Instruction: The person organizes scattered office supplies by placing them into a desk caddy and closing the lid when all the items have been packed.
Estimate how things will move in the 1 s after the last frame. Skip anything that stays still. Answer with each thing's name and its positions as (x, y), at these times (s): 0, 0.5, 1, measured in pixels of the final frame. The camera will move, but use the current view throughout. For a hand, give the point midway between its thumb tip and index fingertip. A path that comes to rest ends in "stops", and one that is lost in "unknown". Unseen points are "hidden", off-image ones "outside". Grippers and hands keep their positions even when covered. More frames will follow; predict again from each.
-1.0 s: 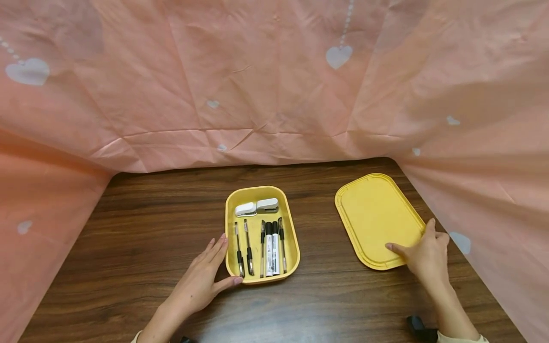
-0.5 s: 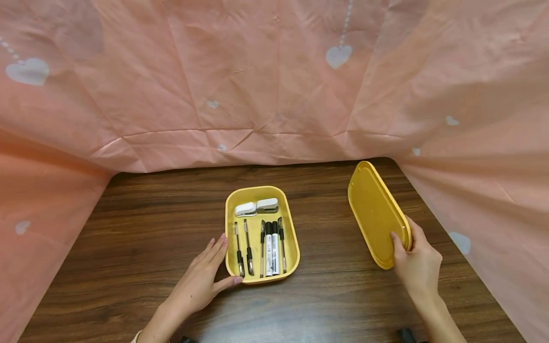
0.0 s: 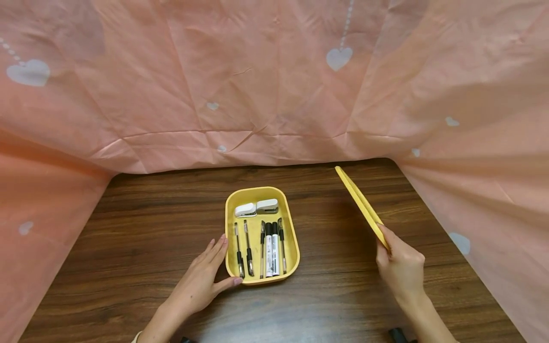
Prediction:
yellow plastic lid: (363, 208) (367, 210) (348, 210)
right hand: (385, 232) (373, 233) (353, 234)

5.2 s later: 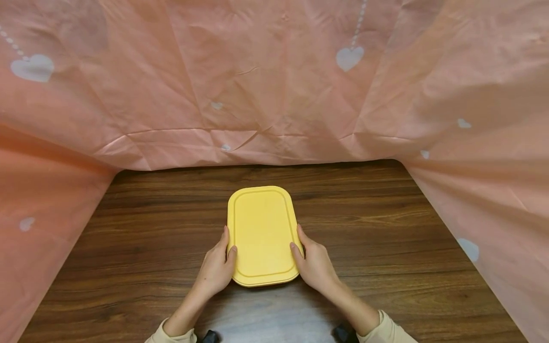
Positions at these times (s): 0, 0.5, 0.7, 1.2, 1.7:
left hand: (236, 235) (237, 235) (240, 236) (243, 242) (241, 252)

